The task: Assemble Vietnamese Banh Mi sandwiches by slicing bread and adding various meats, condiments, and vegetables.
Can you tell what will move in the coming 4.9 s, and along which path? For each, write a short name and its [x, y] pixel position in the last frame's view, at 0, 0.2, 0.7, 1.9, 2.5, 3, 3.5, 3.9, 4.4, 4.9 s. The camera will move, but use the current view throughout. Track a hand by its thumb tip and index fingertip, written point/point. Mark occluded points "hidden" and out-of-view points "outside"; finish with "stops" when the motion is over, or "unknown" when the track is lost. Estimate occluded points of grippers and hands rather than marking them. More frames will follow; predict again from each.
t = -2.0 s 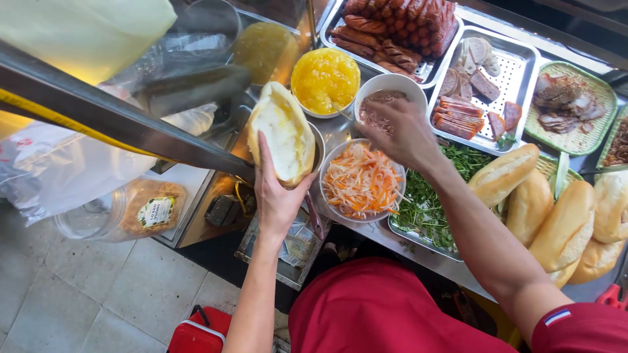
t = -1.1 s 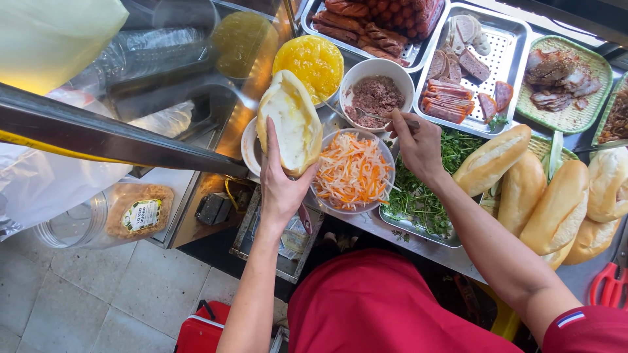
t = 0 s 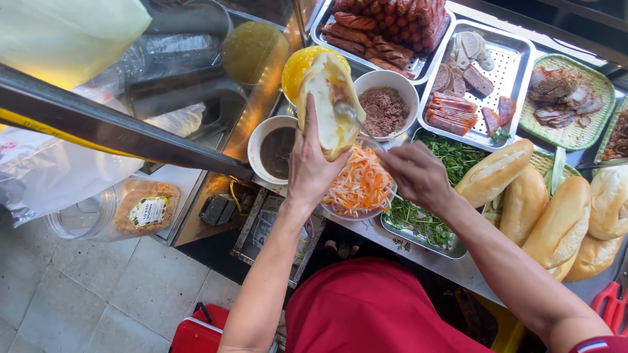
split baguette roll: [329, 106] [324, 101] [330, 124] [310, 115] [476, 170] outside outside outside outside outside
metal pâté spoon: [365, 132] [371, 154] [397, 81] [371, 162] hidden hidden hidden hidden hidden hidden
left hand: [352, 151]/[303, 93] [342, 154]/[301, 93] [336, 176]/[310, 123] [335, 157]/[280, 105] [453, 219]/[452, 152] outside outside outside outside outside
right hand: [389, 165]/[381, 149] [404, 176]/[394, 166] [419, 72]/[410, 76] [395, 196]/[388, 185] [529, 175]/[530, 161] outside outside outside outside outside

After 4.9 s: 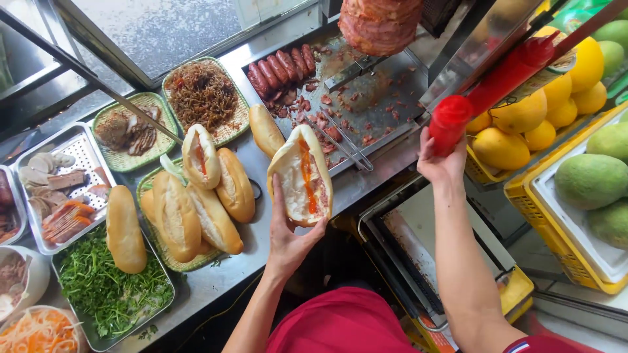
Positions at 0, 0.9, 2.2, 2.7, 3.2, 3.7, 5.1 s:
split baguette roll: [300, 176] outside [21, 346] outside [35, 350] [46, 340] [51, 322]
metal tongs: [341, 140] [251, 192] outside [22, 345] [28, 352] [84, 334] [56, 340]
bunch of green herbs: hidden hidden outside outside [42, 347] [51, 336] [58, 318]
left hand: [326, 221]/[273, 173] outside [83, 343]/outside outside [97, 352]/outside [103, 344]/outside [105, 340]/[14, 331]
right hand: [464, 124]/[438, 118] [271, 210]/[275, 187] outside outside/[58, 328] outside/[62, 335] [118, 350]/[113, 321] [90, 340]/[82, 311]

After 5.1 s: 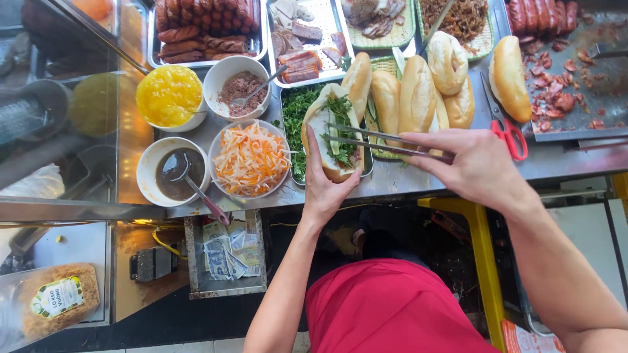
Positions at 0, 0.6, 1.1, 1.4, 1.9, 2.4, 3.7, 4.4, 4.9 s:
split baguette roll: [333, 132] [298, 100] [290, 72] [282, 75] [275, 76] [249, 80] [147, 122] [150, 114] [150, 110]
metal tongs: [388, 143] [329, 31] [340, 47] [352, 49] [337, 53] [302, 7] [214, 48] [242, 45] [260, 39]
bunch of green herbs: [339, 132] [304, 98] [296, 76] [290, 79] [282, 80] [253, 87] [133, 114] [137, 104] [136, 98]
cucumber strip: [333, 131] [296, 98] [288, 69] [283, 73] [274, 74] [238, 69] [129, 113] [135, 101] [137, 96]
brown meat slice: hidden [316, 27] [287, 40] [284, 56] [264, 58] [245, 60] [132, 102] [140, 92] [141, 87]
red-edged ham slice: [339, 43] [339, 43] [339, 43] [326, 45] [273, 45] [258, 84] [151, 121] [154, 111] [154, 107]
pale pork roll slice: hidden hidden hidden hidden hidden [277, 5] [170, 137] [170, 129] [168, 125]
red sausage strip: hidden hidden hidden hidden hidden hidden [192, 59] [206, 51] [234, 46]
left hand: [361, 171]/[304, 124] [334, 126]/[269, 102] [323, 96]/[260, 71] [316, 99]/[254, 74] [309, 96]/[246, 75] [288, 97]/[220, 85] [198, 129]/[116, 138] [196, 125]/[117, 122] [194, 125]/[120, 116]
right hand: [412, 158]/[410, 131] [346, 41]/[340, 32] [364, 57]/[359, 44] [367, 60]/[367, 46] [362, 60]/[354, 51] [313, 19]/[313, 7] [229, 50]/[222, 39] [259, 50]/[253, 38] [273, 49]/[274, 37]

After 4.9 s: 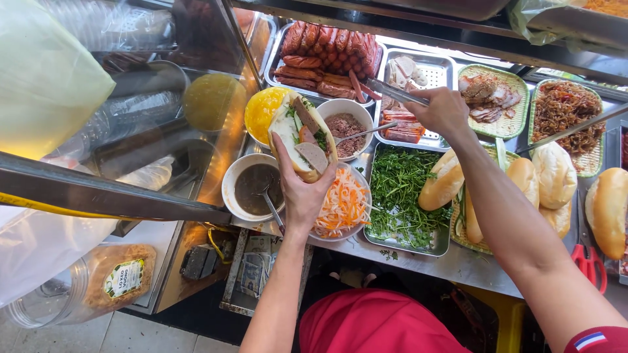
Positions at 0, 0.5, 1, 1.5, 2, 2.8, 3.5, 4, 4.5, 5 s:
split baguette roll: [302, 137] [302, 135] [292, 149] [290, 240] [285, 244] [282, 254] [262, 262] [270, 242] [291, 249] [271, 258]
metal tongs: [397, 93] [404, 102] [367, 159] [394, 214] [405, 218] [366, 263] [381, 232] [408, 217] [353, 219] [421, 216]
brown meat slice: [305, 115] [305, 113] [290, 126] [286, 219] [286, 223] [279, 227] [255, 235] [268, 219] hidden hidden
pale pork roll slice: [312, 156] [312, 154] [312, 171] [311, 260] [303, 266] hidden hidden hidden hidden hidden
red sausage strip: [369, 90] [364, 89] [292, 146] [286, 240] [284, 240] [278, 244] hidden hidden hidden hidden
clump of pickled carrot and daikon: hidden hidden hidden [360, 222] [319, 237] [278, 291] [270, 271] [279, 248] [303, 267] [283, 271]
clump of pickled carrot and daikon: hidden hidden hidden hidden hidden hidden [328, 241] [320, 232] [278, 254] [265, 239]
left hand: [336, 164]/[273, 133] [336, 161]/[273, 128] [338, 172]/[259, 153] [336, 262]/[253, 253] [328, 266]/[249, 245] [327, 285]/[245, 249] [266, 301]/[228, 261] [276, 280]/[239, 237] [299, 295]/[260, 252] [277, 304]/[236, 258]
right hand: [406, 106]/[410, 96] [414, 118]/[418, 102] [384, 200]/[388, 169] [421, 249]/[416, 226] [430, 312]/[433, 273] outside/[371, 318] [393, 279]/[392, 255] [427, 300]/[429, 265] [363, 300]/[366, 265] [424, 257]/[439, 243]

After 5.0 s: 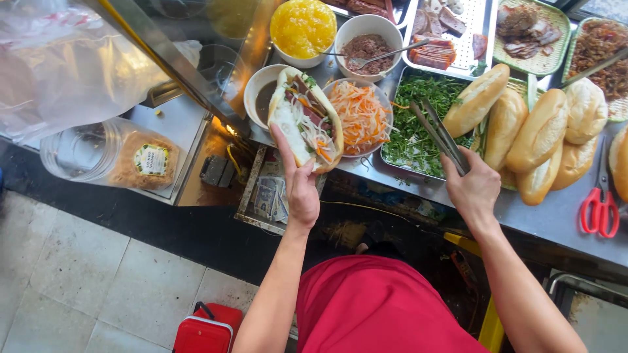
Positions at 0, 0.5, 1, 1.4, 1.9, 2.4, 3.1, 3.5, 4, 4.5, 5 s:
split baguette roll: [306, 121] [250, 160] [238, 164] [250, 153] [255, 103] [260, 132] [268, 139] [446, 169] outside outside outside
clump of pickled carrot and daikon: [316, 135] [263, 172] [249, 178] [261, 164] [265, 155] [270, 144] [277, 157] [444, 186] outside hidden hidden
clump of pickled carrot and daikon: [302, 100] [244, 141] [232, 146] [245, 134] [248, 124] [252, 112] [266, 124] [449, 155] hidden hidden hidden
sauce ladle with maroon handle: hidden [298, 133] [296, 86] [320, 67] [367, 99] [352, 75] [323, 118] [336, 129] stops
sandwich press lid: hidden hidden hidden hidden hidden hidden hidden hidden [577, 329] [577, 329] outside
left hand: [309, 164]/[272, 121] [261, 199]/[221, 164] [255, 206]/[208, 165] [263, 192]/[224, 149] [273, 137]/[230, 97] [276, 180]/[230, 124] [276, 189]/[238, 136] [434, 208]/[417, 155] outside outside outside
right hand: [444, 156]/[459, 146] [305, 167]/[308, 123] [308, 92]/[308, 83] [351, 65]/[350, 63] [417, 95]/[411, 100] [416, 97]/[412, 98] [328, 137]/[331, 121] [425, 227]/[472, 164] outside outside outside

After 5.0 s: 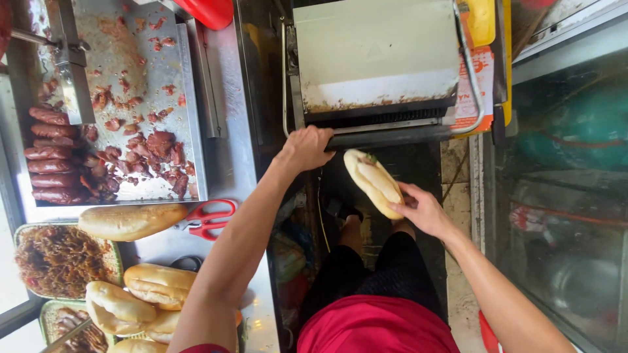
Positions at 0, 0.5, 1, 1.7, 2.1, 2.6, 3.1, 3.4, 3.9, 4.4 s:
split baguette roll: [374, 183] [336, 95] hidden hidden hidden hidden hidden hidden hidden hidden
sandwich press lid: [378, 57] [434, 27] [382, 55] [388, 61] [378, 119] stops
split baguette roll with chili sauce: [120, 307] [120, 307] [120, 307] [120, 307] [120, 307] [151, 278] [183, 332] outside outside outside
left hand: [332, 154]/[325, 139] [338, 52]/[327, 37] [332, 147]/[328, 138] [339, 155]/[332, 147] [289, 194]/[281, 182] [121, 339]/[119, 341] outside outside outside outside
right hand: [389, 205]/[389, 183] [338, 101]/[347, 95] [354, 148]/[349, 149] [349, 140]/[346, 138] [319, 215]/[312, 219] [209, 305]/[203, 299] outside outside outside outside

